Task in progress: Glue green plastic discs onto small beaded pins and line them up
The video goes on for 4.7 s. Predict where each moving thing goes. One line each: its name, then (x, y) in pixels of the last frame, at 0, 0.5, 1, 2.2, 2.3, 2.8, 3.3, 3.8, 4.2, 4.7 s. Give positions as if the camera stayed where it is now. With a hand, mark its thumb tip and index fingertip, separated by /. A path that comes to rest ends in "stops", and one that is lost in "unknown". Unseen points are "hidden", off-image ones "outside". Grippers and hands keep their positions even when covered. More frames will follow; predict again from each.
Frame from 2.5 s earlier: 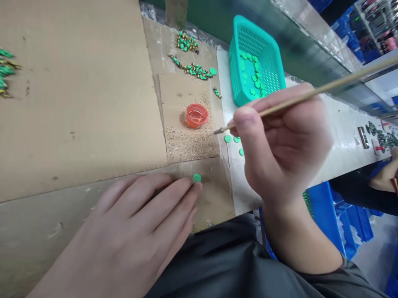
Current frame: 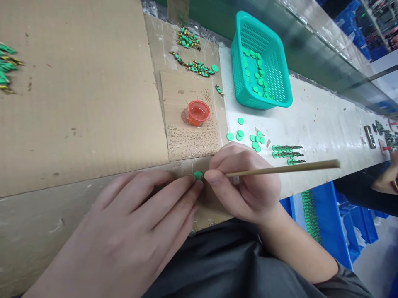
wooden-handled glue brush: (267, 171) (264, 171) (276, 186) (258, 219) (255, 218) (269, 254) (289, 259) (275, 164) (264, 173) (258, 165)
green plastic disc: (198, 175) (198, 174) (198, 174) (199, 186) (199, 186) (199, 186) (199, 186) (199, 186) (199, 186) (201, 184)
green and gold beaded pin: hidden hidden hidden hidden hidden (5, 171) (246, 280) (205, 186) (208, 187) (212, 188)
left hand: (184, 215)/(204, 191) (186, 215)/(203, 189) (190, 206)/(205, 185) unknown
right hand: (206, 173)/(219, 191) (204, 172)/(218, 191) (243, 177)/(240, 182) (238, 205)/(221, 208) (234, 207)/(218, 209) (233, 234)/(224, 244) (245, 278)/(238, 259) (255, 180)/(271, 183) (245, 181)/(236, 187) (236, 180)/(228, 185)

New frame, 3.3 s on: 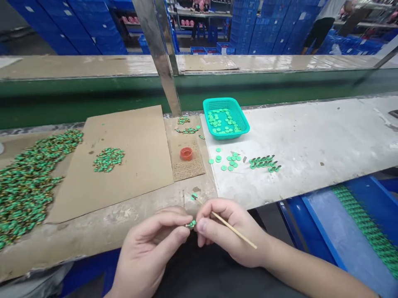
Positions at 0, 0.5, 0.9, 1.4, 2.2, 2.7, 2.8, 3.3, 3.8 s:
wooden-handled glue brush: (230, 226) (223, 171) (227, 179) (229, 175) (215, 169) (209, 170) (226, 166) (212, 175) (222, 174)
green and gold beaded pin: (192, 224) (192, 193) (194, 194) stops
left hand: (185, 220)/(188, 223) (188, 193)/(191, 195) (191, 194)/(195, 194) (195, 196)/(196, 197) (193, 194)/(196, 194) (193, 195)/(195, 196) stops
right hand: (192, 224)/(197, 224) (216, 183)/(219, 181) (212, 186)/(210, 191) (212, 188)/(211, 193) (196, 192)/(199, 200) (196, 190)/(200, 198) (201, 187)/(208, 199) (193, 197)/(192, 204) (197, 193)/(200, 202)

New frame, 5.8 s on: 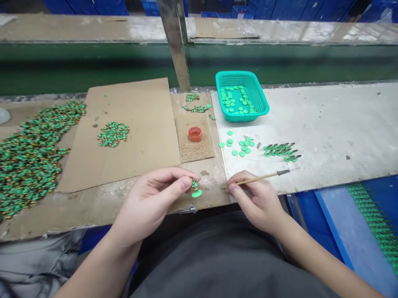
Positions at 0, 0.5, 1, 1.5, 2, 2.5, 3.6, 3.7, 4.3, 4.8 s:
wooden-handled glue brush: (259, 178) (280, 200) (391, 196) outside (392, 184) (339, 165) (211, 109) (209, 109) (210, 109) (229, 167)
green plastic disc: (197, 194) (234, 177) hidden hidden hidden hidden hidden hidden hidden hidden
green and gold beaded pin: (195, 185) (231, 173) hidden hidden hidden hidden hidden hidden hidden hidden
green plastic disc: (229, 132) (229, 132) (229, 132) (221, 144) (211, 158) (198, 176) (199, 179) (199, 180) (199, 179) (202, 177)
left hand: (195, 174)/(198, 182) (239, 173)/(225, 175) (283, 149)/(276, 151) (225, 128)/(221, 133) (222, 130)/(219, 135) (191, 181)/(197, 175) (185, 193)/(197, 193) (184, 195)/(197, 194) (185, 195)/(195, 193) (188, 205)/(199, 192)
right hand: (229, 185)/(228, 191) (253, 202)/(254, 208) (352, 200)/(351, 204) outside outside/(370, 184) (315, 150)/(306, 151) (190, 124)/(198, 135) (190, 125)/(197, 135) (190, 125)/(196, 135) (199, 170)/(199, 176)

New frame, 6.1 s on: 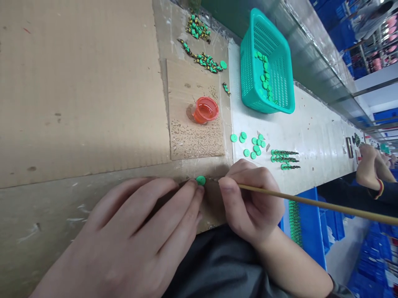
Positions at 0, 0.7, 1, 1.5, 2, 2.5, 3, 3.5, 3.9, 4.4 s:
wooden-handled glue brush: (298, 199) (269, 65) (268, 65) (292, 66) (285, 200) (282, 196) (288, 194) stops
left hand: (178, 234)/(202, 207) (186, 223)/(195, 209) (184, 224)/(195, 210) (184, 223)/(195, 209) (184, 225)/(199, 204) (180, 226)/(200, 206) stops
right hand: (220, 183)/(228, 198) (213, 84)/(225, 113) (211, 85)/(227, 115) (223, 85)/(230, 114) (212, 191)/(221, 202) (208, 188)/(220, 201) (216, 185)/(224, 199) (213, 184)/(220, 196) stops

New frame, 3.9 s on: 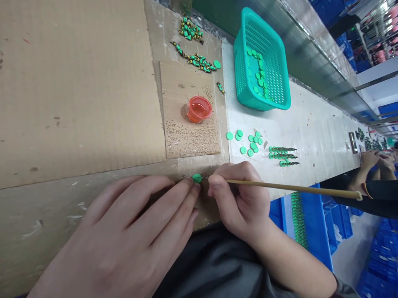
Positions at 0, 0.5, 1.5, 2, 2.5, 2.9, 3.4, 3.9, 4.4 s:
wooden-handled glue brush: (279, 187) (277, 189) (269, 219) (243, 232) (254, 225) (262, 230) (298, 262) (258, 213) (277, 175)
green plastic disc: (197, 178) (196, 178) (199, 181) (198, 191) (195, 188) stops
green and gold beaded pin: hidden hidden hidden hidden hidden hidden (249, 258) (194, 200) (201, 187)
left hand: (176, 225)/(196, 208) (176, 226)/(197, 207) (187, 210)/(205, 196) (191, 212)/(208, 205) unknown
right hand: (207, 181)/(214, 194) (205, 182)/(213, 195) (236, 187)/(223, 185) (222, 205)/(210, 203) (230, 206)/(221, 208) (239, 205)/(229, 212) (254, 272)/(251, 271) (251, 211)/(243, 176) (258, 180)/(279, 181)

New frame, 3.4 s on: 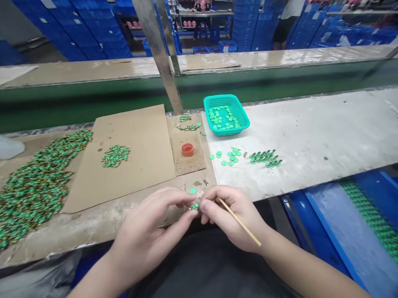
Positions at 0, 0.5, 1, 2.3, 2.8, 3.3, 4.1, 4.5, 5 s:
wooden-handled glue brush: (236, 219) (221, 197) (225, 170) (214, 164) (211, 161) (202, 165) (210, 169) (203, 172) (241, 181)
green plastic disc: (193, 191) (193, 191) (193, 191) (196, 191) (196, 191) hidden hidden hidden (195, 199)
green and gold beaded pin: (195, 207) (181, 191) (192, 189) (196, 191) (196, 190) hidden hidden hidden (191, 196)
left hand: (189, 209)/(195, 205) (178, 191)/(181, 193) (188, 188)/(190, 190) (193, 189)/(193, 189) (192, 190)/(193, 189) (192, 190)/(194, 191) (192, 190)/(191, 193) (192, 191)/(192, 195) (188, 193)/(190, 195)
right hand: (193, 209)/(201, 218) (219, 197)/(204, 175) (214, 175)/(225, 173) (194, 179)/(199, 189) (190, 179)/(194, 186) (187, 182)/(194, 190) (186, 187)/(188, 189) (185, 187)/(186, 190) (218, 184)/(226, 197)

